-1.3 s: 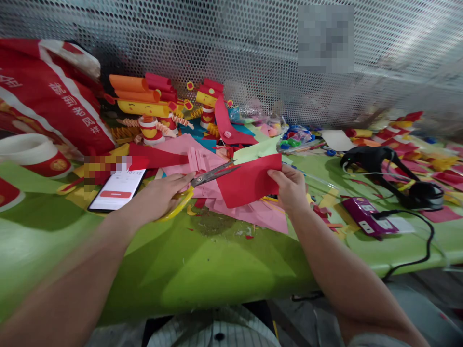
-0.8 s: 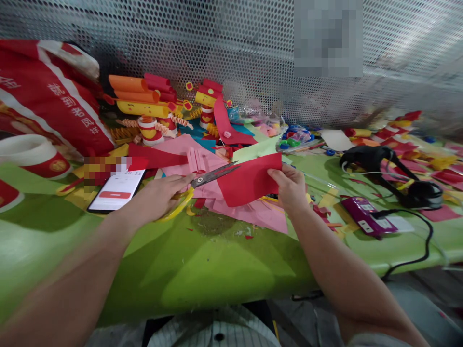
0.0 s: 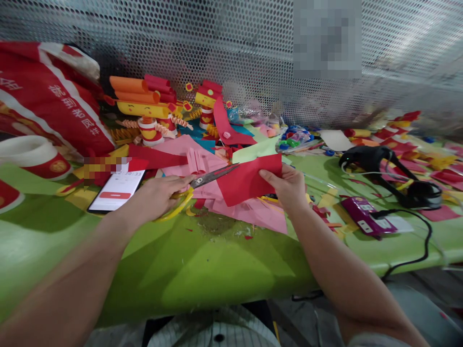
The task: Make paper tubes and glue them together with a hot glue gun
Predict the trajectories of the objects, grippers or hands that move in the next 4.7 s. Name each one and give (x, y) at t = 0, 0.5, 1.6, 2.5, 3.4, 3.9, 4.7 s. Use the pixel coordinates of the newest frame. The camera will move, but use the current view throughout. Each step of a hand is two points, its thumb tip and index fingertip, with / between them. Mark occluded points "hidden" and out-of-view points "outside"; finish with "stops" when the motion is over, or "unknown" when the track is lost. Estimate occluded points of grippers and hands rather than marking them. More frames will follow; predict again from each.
red paper sheet: (250, 180) (248, 181) (245, 184) (244, 187) (239, 190) (240, 190) (255, 166)
right hand: (259, 173)/(260, 168) (257, 174)/(258, 169) (255, 178)/(256, 172) (254, 179)/(256, 172) (249, 183)/(251, 177) (250, 182)/(251, 175) (270, 163)/(270, 162)

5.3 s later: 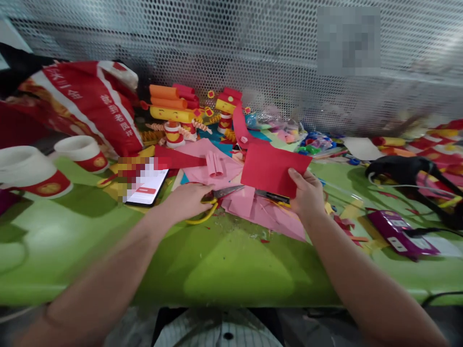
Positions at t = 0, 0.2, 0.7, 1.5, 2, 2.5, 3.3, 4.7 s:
yellow-handled scissors: (215, 195) (211, 196) (197, 214) stops
red paper sheet: (274, 169) (269, 176) (248, 191) (240, 194) (237, 196) (236, 192) (237, 190) (231, 194)
left hand: (210, 203)/(213, 188) (212, 200)/(211, 193) (228, 189)/(226, 196) (221, 190)/(223, 191) (218, 188)/(221, 187) (222, 192)/(223, 195) (222, 194)/(227, 196) (217, 185)/(219, 182)
right hand: (288, 169)/(289, 167) (280, 173)/(282, 170) (262, 184)/(261, 180) (264, 187)/(262, 171) (256, 198)/(248, 189) (260, 196)/(253, 200) (261, 190)/(260, 200) (252, 198)/(252, 200)

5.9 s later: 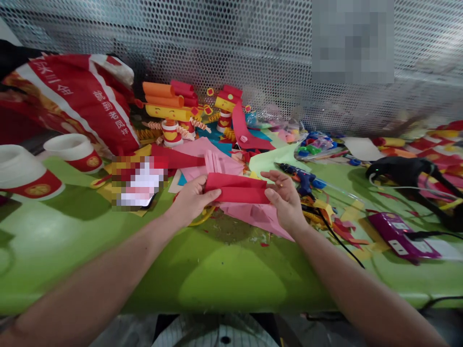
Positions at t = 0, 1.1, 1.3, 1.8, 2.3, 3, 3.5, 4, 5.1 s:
red paper sheet: (237, 189) (242, 207) (240, 209) (241, 206) (232, 201) (234, 194) (240, 186) stops
left hand: (225, 193)/(224, 183) (233, 200)/(217, 198) (230, 199)/(222, 196) (233, 204)/(227, 206) (225, 200)/(216, 210) (227, 188)/(225, 194) (218, 180)/(218, 186) (215, 180)/(212, 191) (220, 184)/(219, 190)
right hand: (265, 189)/(268, 177) (251, 202)/(238, 199) (246, 207)/(236, 199) (240, 212)/(235, 194) (242, 212)/(230, 200) (245, 205)/(239, 187) (261, 188)/(259, 191) (274, 180)/(260, 191) (260, 187)/(258, 192)

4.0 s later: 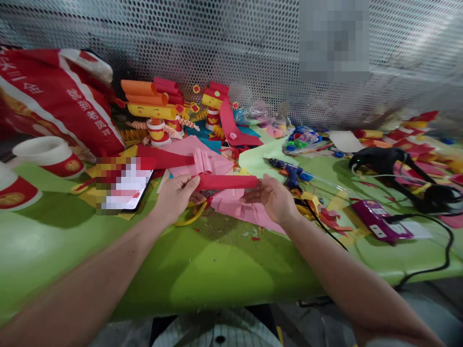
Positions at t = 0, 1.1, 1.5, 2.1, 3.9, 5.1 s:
red paper sheet: (228, 182) (226, 185) (226, 191) (217, 178) (192, 151) (219, 177)
blue hot glue gun: (291, 172) (291, 172) (291, 172) (288, 171) (284, 146) (268, 162)
left hand: (203, 179)/(201, 190) (208, 183)/(207, 189) (203, 178)/(212, 185) (200, 179)/(182, 150) (201, 180)/(195, 172) (193, 173)/(194, 171)
right hand: (260, 175)/(248, 188) (247, 183)/(247, 189) (256, 174)/(249, 186) (294, 167)/(294, 169) (268, 157)/(274, 160) (249, 180)/(259, 182)

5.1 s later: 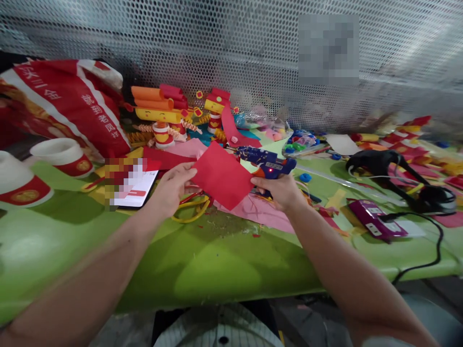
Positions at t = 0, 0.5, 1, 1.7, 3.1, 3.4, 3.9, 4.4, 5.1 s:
red paper sheet: (222, 175) (218, 198) (217, 189) (222, 192) stops
blue hot glue gun: (268, 162) (255, 172) (249, 179) (240, 186) stops
left hand: (198, 171)/(198, 170) (209, 188)/(206, 189) (208, 178)/(207, 180) (212, 182)/(211, 183) (216, 182)/(215, 182) (216, 182)/(215, 181) (214, 180)/(214, 178) (214, 181)/(211, 185) (214, 181)/(214, 179)
right hand: (250, 179)/(259, 181) (241, 186)/(246, 186) (236, 189)/(237, 189) (227, 197)/(233, 196) (228, 197)/(236, 195) (227, 198)/(238, 195) (228, 197)/(240, 193) (227, 199)/(237, 196) (228, 199)/(236, 194)

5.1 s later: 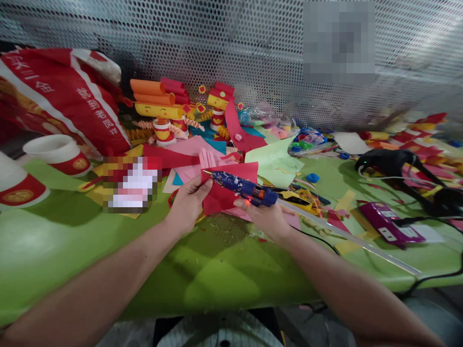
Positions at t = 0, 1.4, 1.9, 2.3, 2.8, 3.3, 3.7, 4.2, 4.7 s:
red paper sheet: (226, 192) (223, 185) (225, 187) (224, 186) (223, 185) (222, 182) stops
blue hot glue gun: (246, 189) hidden hidden (253, 183) (253, 182) (255, 180) (265, 173) (260, 176) (256, 177)
left hand: (219, 181)/(219, 179) (214, 178)/(215, 172) (214, 180)/(218, 174) (212, 178)/(215, 173) (211, 177)/(215, 172) (211, 176)/(215, 172) (207, 174)/(211, 167) stops

